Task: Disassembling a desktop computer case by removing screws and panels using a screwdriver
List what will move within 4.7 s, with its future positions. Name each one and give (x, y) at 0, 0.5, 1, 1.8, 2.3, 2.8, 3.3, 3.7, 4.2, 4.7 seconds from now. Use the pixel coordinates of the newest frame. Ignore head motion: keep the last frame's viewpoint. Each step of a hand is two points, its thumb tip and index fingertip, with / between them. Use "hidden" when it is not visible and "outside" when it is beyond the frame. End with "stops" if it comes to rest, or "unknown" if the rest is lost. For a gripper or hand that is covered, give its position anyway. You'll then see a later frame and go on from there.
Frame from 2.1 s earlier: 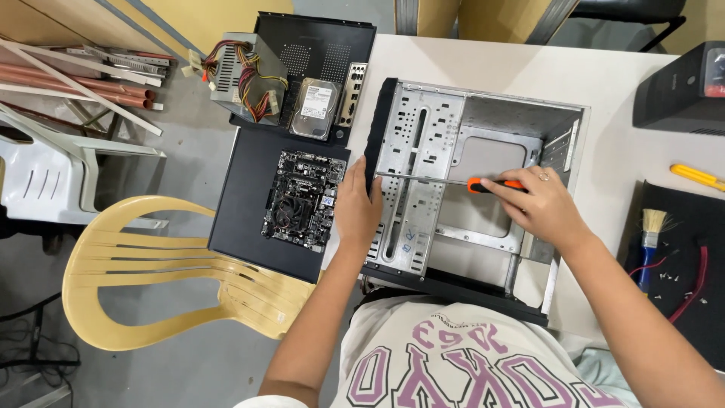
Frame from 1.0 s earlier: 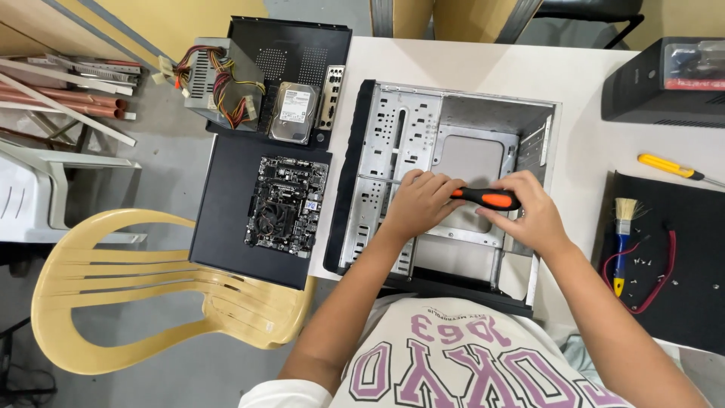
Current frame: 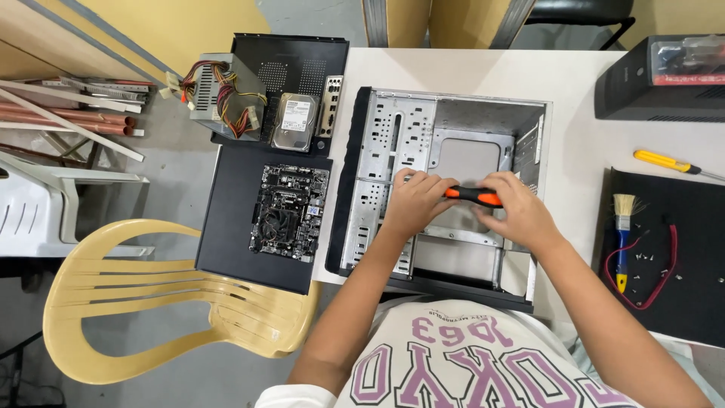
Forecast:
orange and black screwdriver: (446, 192) (445, 189) (445, 190) (441, 197) (459, 198) (462, 195) (461, 196) (461, 194) (465, 186) (465, 189)
left hand: (457, 197)/(451, 184) (453, 195)/(450, 182) (456, 196)/(452, 182) (351, 191)/(338, 171) (357, 179)/(360, 175) (359, 180)/(360, 179) (358, 178)/(357, 177) (358, 179)/(358, 179) stops
right hand: (476, 212)/(478, 185) (469, 208)/(476, 182) (469, 213)/(475, 183) (473, 207)/(470, 193) (486, 211)/(496, 201) (488, 210)/(498, 202) (486, 210)/(496, 202) (488, 208)/(498, 200) stops

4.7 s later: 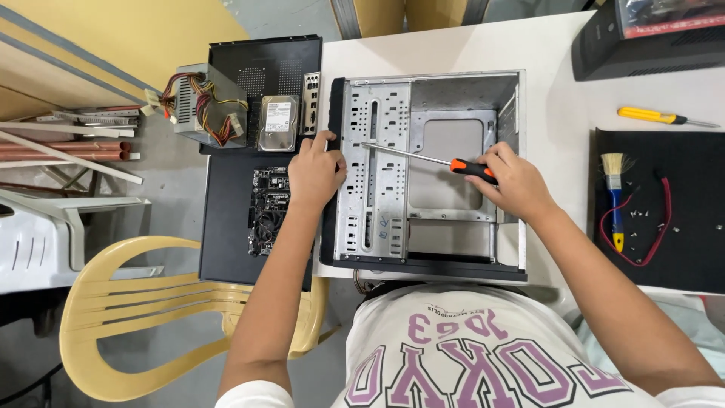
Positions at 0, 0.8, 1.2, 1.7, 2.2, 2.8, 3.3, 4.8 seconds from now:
orange and black screwdriver: (444, 163) (482, 198) (612, 222) (673, 222) (695, 196) (458, 131) (435, 111) (434, 112)
metal computer case chassis: (428, 177) (427, 174) (427, 174) (427, 174) (413, 170) (441, 205) (444, 200) (447, 194)
black plastic front panel: (332, 170) (338, 167) (338, 167) (338, 167) (339, 155) (346, 166) (347, 145) (345, 144)
left hand: (340, 172)/(339, 167) (386, 169)/(382, 167) (548, 248)/(542, 249) (567, 246)/(564, 242) (350, 157)/(323, 155) (357, 140)/(331, 121) (352, 122)/(339, 101) (358, 112)/(339, 100)
right hand: (472, 177)/(481, 166) (497, 230)/(497, 226) (544, 259)/(563, 266) (601, 247)/(618, 255) (653, 215)/(651, 229) (486, 144)/(483, 128) (457, 117)/(453, 105) (455, 116)/(451, 105)

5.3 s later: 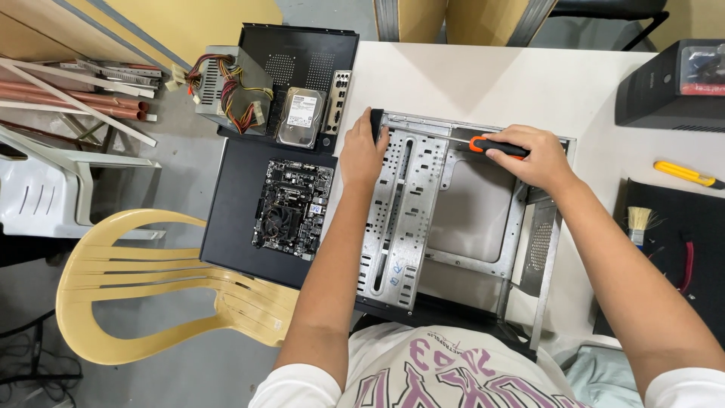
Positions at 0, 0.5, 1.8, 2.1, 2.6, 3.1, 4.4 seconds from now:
orange and black screwdriver: (464, 142) (465, 136) (473, 139) (470, 138) (458, 140) (449, 141) (455, 123)
metal computer case chassis: (462, 224) (460, 224) (447, 223) stops
black plastic front panel: (367, 159) (367, 159) (347, 202) (347, 202) (347, 202) (356, 159) (349, 205)
left hand: (385, 128)/(368, 111) (386, 131)/(367, 110) (480, 147)/(479, 130) (480, 146)/(475, 128) (444, 131)/(431, 113) (364, 140)/(352, 122) (369, 136)/(375, 115)
right hand: (488, 150)/(485, 137) (493, 140)/(482, 135) (514, 133)/(517, 140) (499, 154)/(507, 136) (497, 157)/(502, 137) (484, 162)/(487, 146) (479, 137)/(487, 116)

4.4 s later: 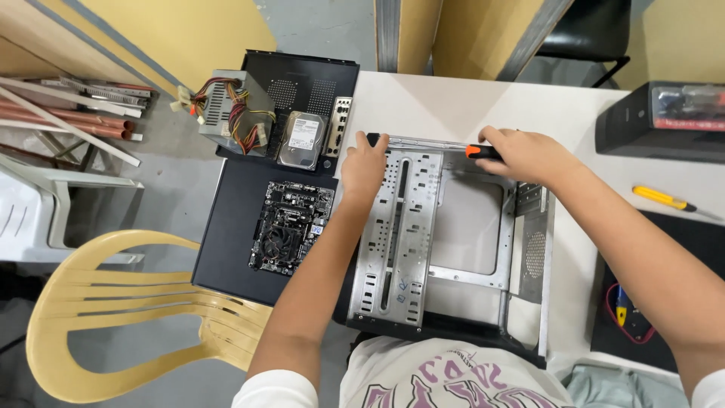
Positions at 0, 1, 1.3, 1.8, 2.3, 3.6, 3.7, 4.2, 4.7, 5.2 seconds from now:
orange and black screwdriver: (459, 150) (448, 163) (450, 163) (453, 156) (451, 149) (451, 157) (454, 157) (483, 229) (487, 246) (490, 239)
black plastic front panel: (356, 227) (361, 200) (361, 202) (359, 205) (360, 204) (360, 204) (359, 203) (350, 232) (354, 229) (352, 223)
left hand: (375, 160)/(381, 140) (382, 151)/(377, 143) (379, 150)/(377, 146) (379, 152)/(376, 146) (379, 153)/(377, 146) (377, 152)/(375, 146) (377, 153)/(375, 147) (378, 147)/(377, 145) (384, 153)/(383, 149) (458, 197)/(458, 198)
right hand: (482, 163)/(488, 143) (489, 173)/(490, 156) (490, 173)/(490, 160) (493, 165)/(478, 142) (475, 158)/(488, 141) (482, 169)/(478, 148) (485, 168)/(483, 150) (516, 257)/(527, 240) (520, 279)/(533, 265) (524, 289)/(539, 266)

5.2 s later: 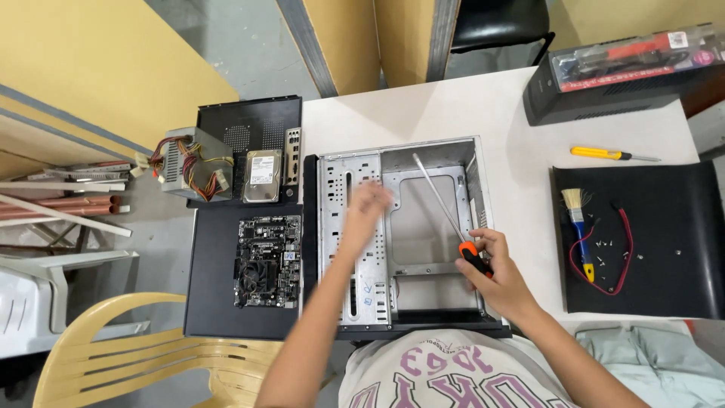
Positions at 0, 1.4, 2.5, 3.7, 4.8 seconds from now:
orange and black screwdriver: (455, 227) (488, 283) (503, 236) stops
metal computer case chassis: (402, 238) (402, 238) (401, 233) (410, 223) (370, 226)
black plastic front panel: (309, 238) (309, 238) (307, 236) (294, 226) (248, 278)
left hand: (388, 194)/(390, 195) (572, 293)/(587, 278) (334, 262)/(328, 246) (294, 276)/(282, 252) (275, 260)/(291, 233)
right hand: (461, 263)/(472, 239) (629, 264)/(641, 270) (479, 225)/(490, 230) (483, 234)/(485, 221) (255, 250)/(296, 202)

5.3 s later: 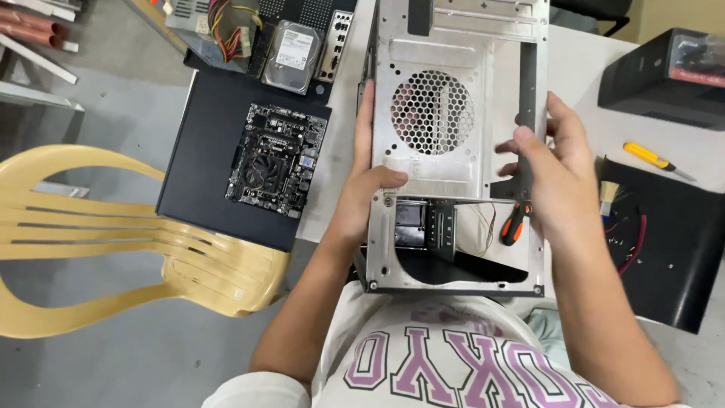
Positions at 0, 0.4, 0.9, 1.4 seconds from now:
metal computer case chassis: (459, 147) (508, 163) (556, 190) (655, 230)
left hand: (397, 175)/(371, 83) (426, 194)/(373, 57) (478, 228)/(426, 103) (456, 132)/(468, 98)
right hand: (522, 132)/(546, 96) (604, 145)/(631, 62) (659, 118)/(648, 123) outside

